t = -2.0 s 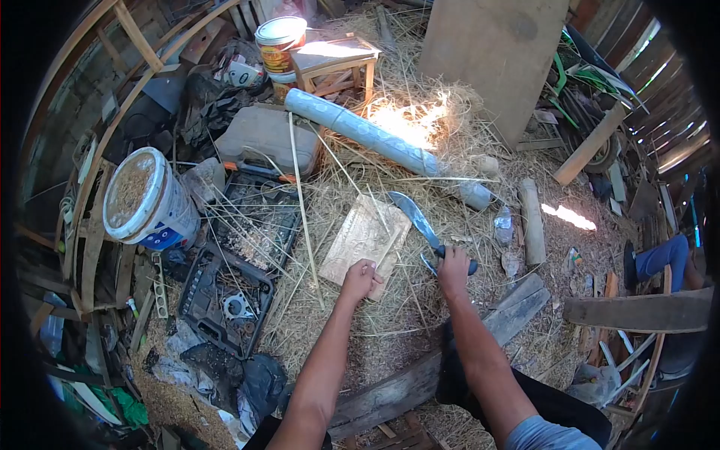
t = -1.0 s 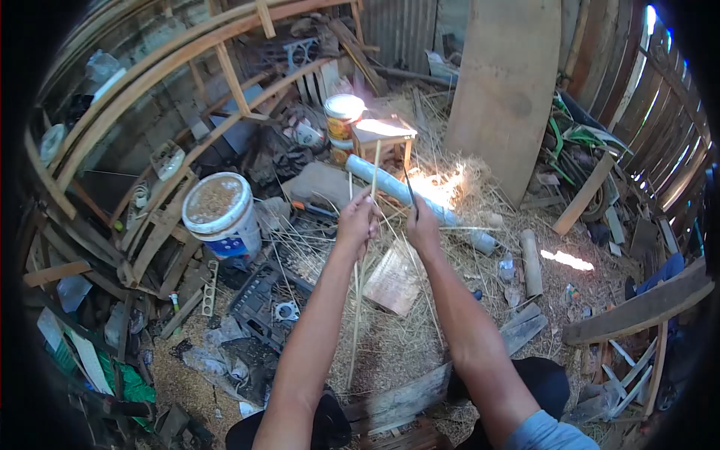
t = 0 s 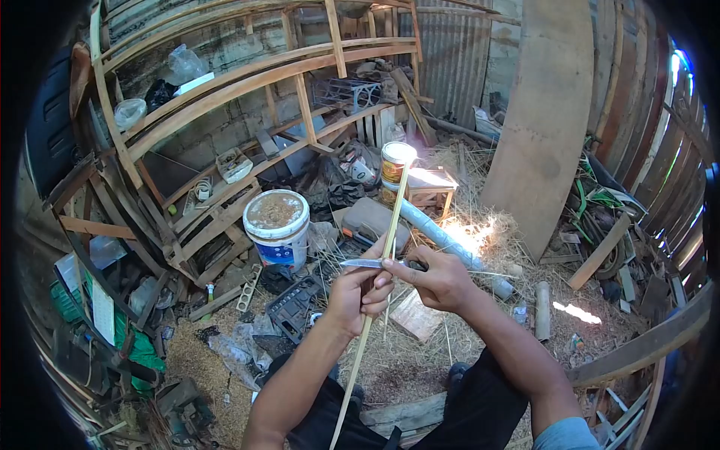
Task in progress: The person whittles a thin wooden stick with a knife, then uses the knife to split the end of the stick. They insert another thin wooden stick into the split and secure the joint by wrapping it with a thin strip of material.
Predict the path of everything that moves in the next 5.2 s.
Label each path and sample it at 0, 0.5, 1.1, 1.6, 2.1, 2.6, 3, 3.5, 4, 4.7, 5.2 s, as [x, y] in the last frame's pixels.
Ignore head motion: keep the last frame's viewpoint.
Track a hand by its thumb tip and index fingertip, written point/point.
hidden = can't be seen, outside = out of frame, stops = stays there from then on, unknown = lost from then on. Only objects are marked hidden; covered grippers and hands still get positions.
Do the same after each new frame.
thin bamboo stick: [371, 304] [382, 326] [372, 330] [336, 331] [335, 325] [343, 343] [342, 347] [337, 343] [342, 341] [344, 351] [343, 341]
small knife with dark handle: [382, 264] [419, 237] [464, 206] [366, 269] [350, 283] [373, 238] [400, 220] [371, 243] [350, 287] [355, 283] [353, 296]
left hand: [378, 265]/[389, 235] [395, 284]/[407, 254] [391, 282]/[407, 260] [337, 278]/[351, 248] [342, 289]/[352, 257] [353, 290]/[363, 264] [360, 291]/[375, 269] [338, 287]/[349, 264] [345, 293]/[354, 270] [342, 301]/[350, 281] [349, 301]/[353, 279]
right hand: [417, 280]/[383, 265] [445, 258]/[425, 240] [460, 220]/[455, 202] [393, 286]/[372, 267] [382, 292]/[354, 281] [401, 258]/[381, 241] [419, 237]/[407, 220] [382, 258]/[369, 240] [379, 292]/[355, 283] [376, 294]/[361, 282] [376, 300]/[357, 290]

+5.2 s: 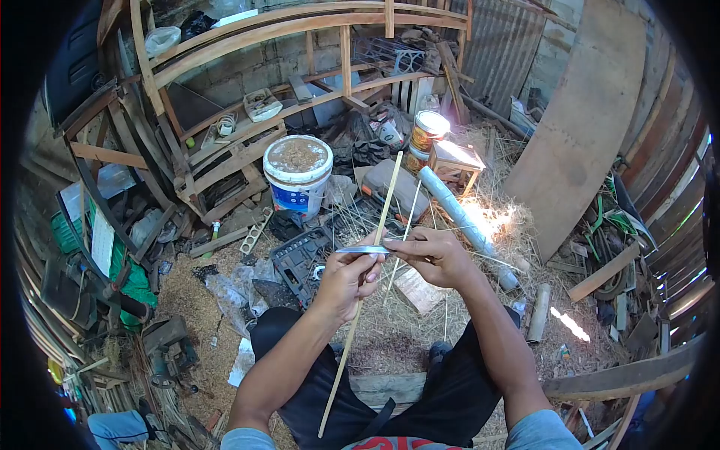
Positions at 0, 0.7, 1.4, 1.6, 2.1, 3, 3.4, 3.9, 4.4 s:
thin bamboo stick: [361, 297] [353, 308] [357, 304] [355, 314] [353, 313] [357, 307] [355, 315] [364, 312] [374, 327]
small knife with dark handle: [380, 250] [437, 206] [375, 254] [398, 231] [386, 242] [395, 228] [411, 224] [375, 281] [464, 203]
left hand: [377, 254]/[383, 232] [363, 264]/[378, 245] [371, 260]/[381, 249] [369, 265]/[380, 245] [362, 271]/[371, 241] [377, 266]/[381, 238] [363, 277]/[375, 249] [373, 289]/[380, 258] [390, 306]/[399, 278]
right hand: [403, 258]/[388, 244] [442, 214]/[437, 201] [398, 264]/[382, 249] [411, 241]/[400, 227] [402, 253]/[392, 237] [423, 225]/[418, 215] [421, 232]/[416, 228] [391, 287]/[390, 275] [462, 197]/[462, 202]

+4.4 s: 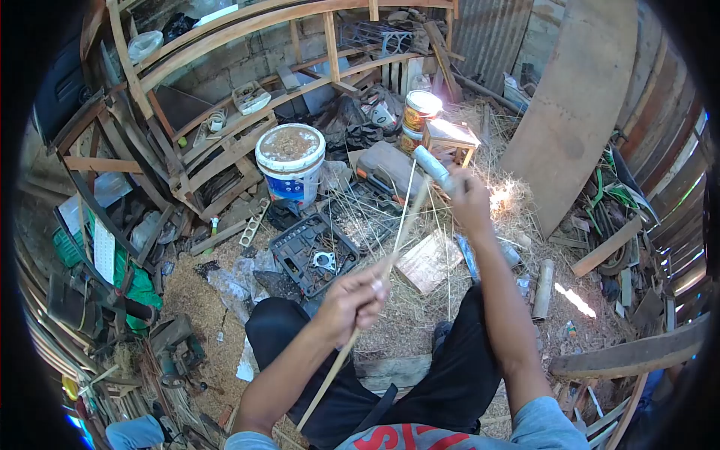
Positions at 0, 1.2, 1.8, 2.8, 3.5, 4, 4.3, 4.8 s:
thin bamboo stick: [368, 308] [354, 310] [388, 318] [362, 305] [375, 319] [363, 323] [356, 323] [342, 260]
small knife with dark handle: [456, 178] hidden [468, 177] [373, 277] [465, 160] [406, 215] [447, 192] [393, 223]
left hand: [382, 287]/[390, 257] [360, 274]/[375, 246] [397, 312]/[409, 279] [371, 279]/[377, 247] [386, 299]/[397, 264] [377, 289]/[385, 255] [367, 296]/[378, 260] [335, 222]/[339, 205]
right hand: [453, 171]/[453, 176] [418, 210]/[417, 216] [468, 170]/[462, 183] [380, 279]/[388, 268] [467, 172]/[463, 201] [407, 218]/[417, 218] [439, 198]/[442, 208] [395, 220]/[393, 232]

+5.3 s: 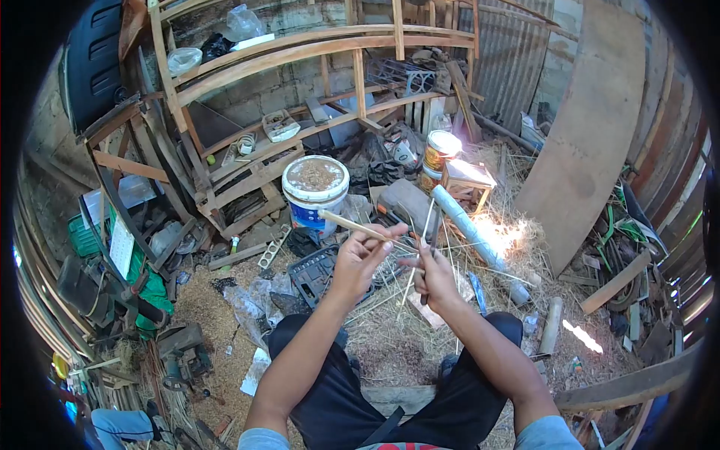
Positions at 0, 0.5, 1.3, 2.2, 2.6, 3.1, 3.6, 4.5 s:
thin bamboo stick: [377, 235] [422, 242] [458, 248] [404, 217] [412, 213] [428, 229] [436, 217] [441, 246]
small knife with dark handle: [420, 247] [493, 217] [496, 221] [401, 261] [408, 259] [441, 240] [406, 271] [496, 202]
left hand: [390, 245]/[388, 234] [390, 273]/[401, 261] [422, 294]/[432, 282] [388, 266]/[399, 245] [388, 270]/[404, 245] [394, 278]/[411, 257] [401, 278]/[411, 254] [392, 302]/[407, 279]
right hand: [420, 246]/[415, 244] [465, 221]/[468, 215] [473, 220]/[478, 209] [408, 268]/[409, 264] [411, 266]/[413, 262] [444, 246]/[445, 245] [413, 277]/[417, 273] [498, 210]/[499, 217]

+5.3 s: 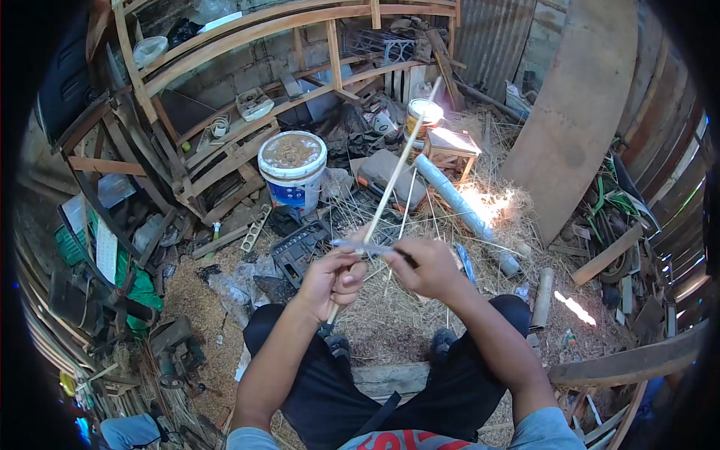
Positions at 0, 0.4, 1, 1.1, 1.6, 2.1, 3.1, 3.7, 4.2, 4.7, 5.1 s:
thin bamboo stick: [384, 201] [414, 204] [428, 240] [426, 251] [381, 202] [418, 198] [381, 198] [400, 227] [379, 227] [367, 209] [405, 233]
small knife with dark handle: [380, 250] [390, 248] [507, 166] [518, 170] [381, 242] [378, 256] [356, 261] [430, 192] [486, 173] [344, 268] [465, 179]
left hand: [353, 258]/[368, 230] [372, 266]/[391, 241] [369, 297]/[391, 276] [361, 304]/[382, 283] [351, 264]/[364, 236] [366, 274]/[382, 252] [353, 263]/[365, 239] [368, 287]/[380, 261] [348, 295]/[362, 269] [337, 282]/[348, 259] [358, 308]/[374, 280]
right hand: [386, 258]/[399, 257] [398, 258]/[409, 253] [511, 177]/[509, 189] [523, 180]/[516, 194] [391, 252]/[398, 253] [392, 262]/[398, 255] [386, 280]/[357, 257] [437, 212]/[429, 183] [486, 183]/[487, 172] [372, 286]/[343, 262] [461, 192]/[461, 171]

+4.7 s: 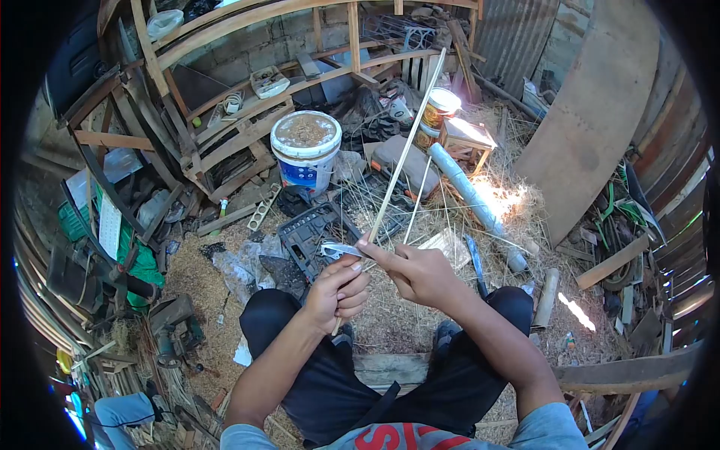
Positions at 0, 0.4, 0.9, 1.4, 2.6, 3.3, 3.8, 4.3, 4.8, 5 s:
thin bamboo stick: [389, 191] [427, 219] [432, 220] [402, 243] [416, 235] [393, 223] [412, 238] [419, 243] [364, 239] [366, 236]
small knife with dark handle: [362, 252] [490, 169] [464, 193] [430, 208] [437, 203] [395, 222] [502, 162] [461, 195] [384, 236] [362, 256]
left hand: [354, 266]/[366, 242] [375, 294]/[391, 266] [391, 287]/[408, 265] [384, 270]/[403, 250] [382, 275]/[408, 251] [342, 248]/[385, 240] [357, 268]/[395, 264] [373, 268]/[405, 260] [347, 250]/[376, 233] [348, 251]/[377, 238]
right hand: [390, 272]/[363, 245] [486, 182]/[486, 160] [444, 198]/[437, 206] [412, 221]/[403, 234] [435, 208]/[425, 196] [423, 245]/[396, 219] [500, 180]/[498, 162] [446, 197]/[441, 211] [404, 255]/[390, 221] [396, 275]/[370, 249]

